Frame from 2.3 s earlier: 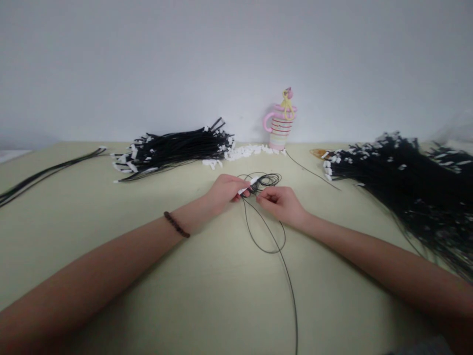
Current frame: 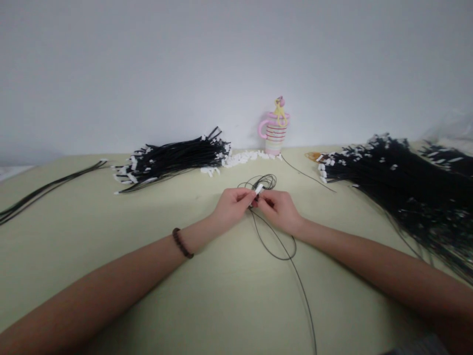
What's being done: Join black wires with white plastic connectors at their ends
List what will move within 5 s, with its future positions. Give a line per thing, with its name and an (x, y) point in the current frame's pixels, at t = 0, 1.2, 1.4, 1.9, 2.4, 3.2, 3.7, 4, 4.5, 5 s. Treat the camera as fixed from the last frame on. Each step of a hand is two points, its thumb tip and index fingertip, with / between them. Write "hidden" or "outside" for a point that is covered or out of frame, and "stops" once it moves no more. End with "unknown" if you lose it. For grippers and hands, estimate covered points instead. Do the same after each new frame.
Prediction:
looped black wire bundle with white connectors: (260, 188) (256, 186) (257, 187) (255, 187) (256, 186) (238, 178) (268, 209) (260, 194) (247, 185) (248, 185)
left hand: (257, 195)/(260, 201) (253, 190)/(256, 194) (253, 190)/(255, 195) (252, 190)/(254, 193) (252, 190)/(254, 196) (230, 174)/(230, 174) (253, 203)/(250, 212) (252, 197)/(250, 207) (239, 186)/(240, 191) (241, 186)/(241, 193)
right hand: (258, 201)/(261, 210) (257, 196)/(255, 198) (256, 196)/(256, 196) (257, 194)/(255, 197) (255, 195)/(253, 197) (254, 200)/(251, 202) (273, 184)/(270, 180) (278, 177)/(275, 172) outside unknown

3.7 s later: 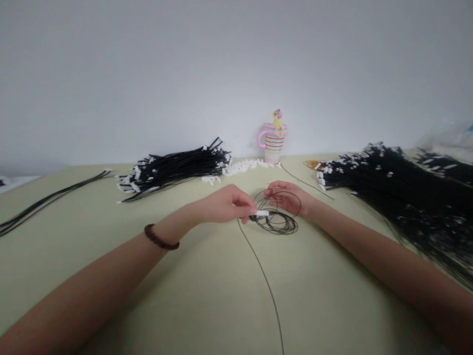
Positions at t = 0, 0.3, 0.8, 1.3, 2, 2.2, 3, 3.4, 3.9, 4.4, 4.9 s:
looped black wire bundle with white connectors: (269, 217) (261, 202) (249, 194) (249, 193) (257, 201) (259, 201) (258, 199) (249, 193) (247, 190) (251, 193) (257, 197)
left hand: (254, 211)/(251, 220) (254, 205)/(251, 215) (240, 194)/(241, 199) (242, 194)/(242, 201) (254, 201)/(252, 211) (255, 201)/(253, 211) (254, 201)/(255, 210) (245, 192)/(245, 196) (240, 189)/(240, 192) (245, 192)/(244, 196) (251, 197)/(251, 206)
right hand: (274, 192)/(271, 188) (279, 185)/(276, 181) outside unknown

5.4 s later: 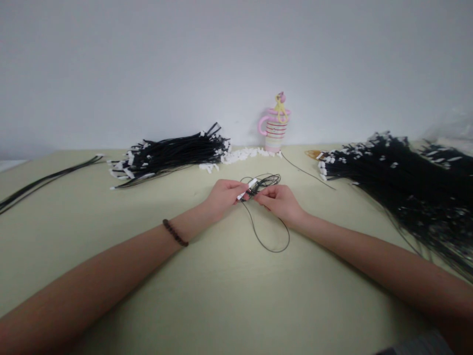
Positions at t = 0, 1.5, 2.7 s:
looped black wire bundle with white connectors: (256, 186) (258, 187) (243, 175)
left hand: (251, 186)/(252, 194) (253, 188)/(256, 195) (239, 169)/(239, 173)

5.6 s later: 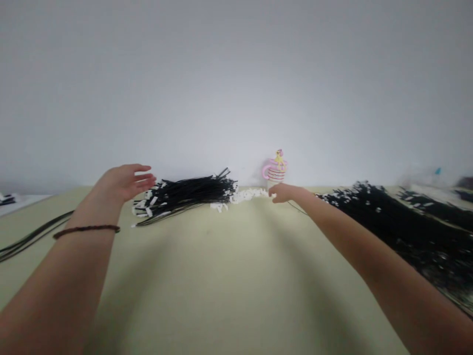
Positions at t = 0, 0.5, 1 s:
left hand: (150, 177)/(149, 170) (131, 170)/(132, 165) (120, 169)/(117, 161)
right hand: (276, 201)/(269, 198) (348, 208)/(348, 206) (348, 208)/(349, 208)

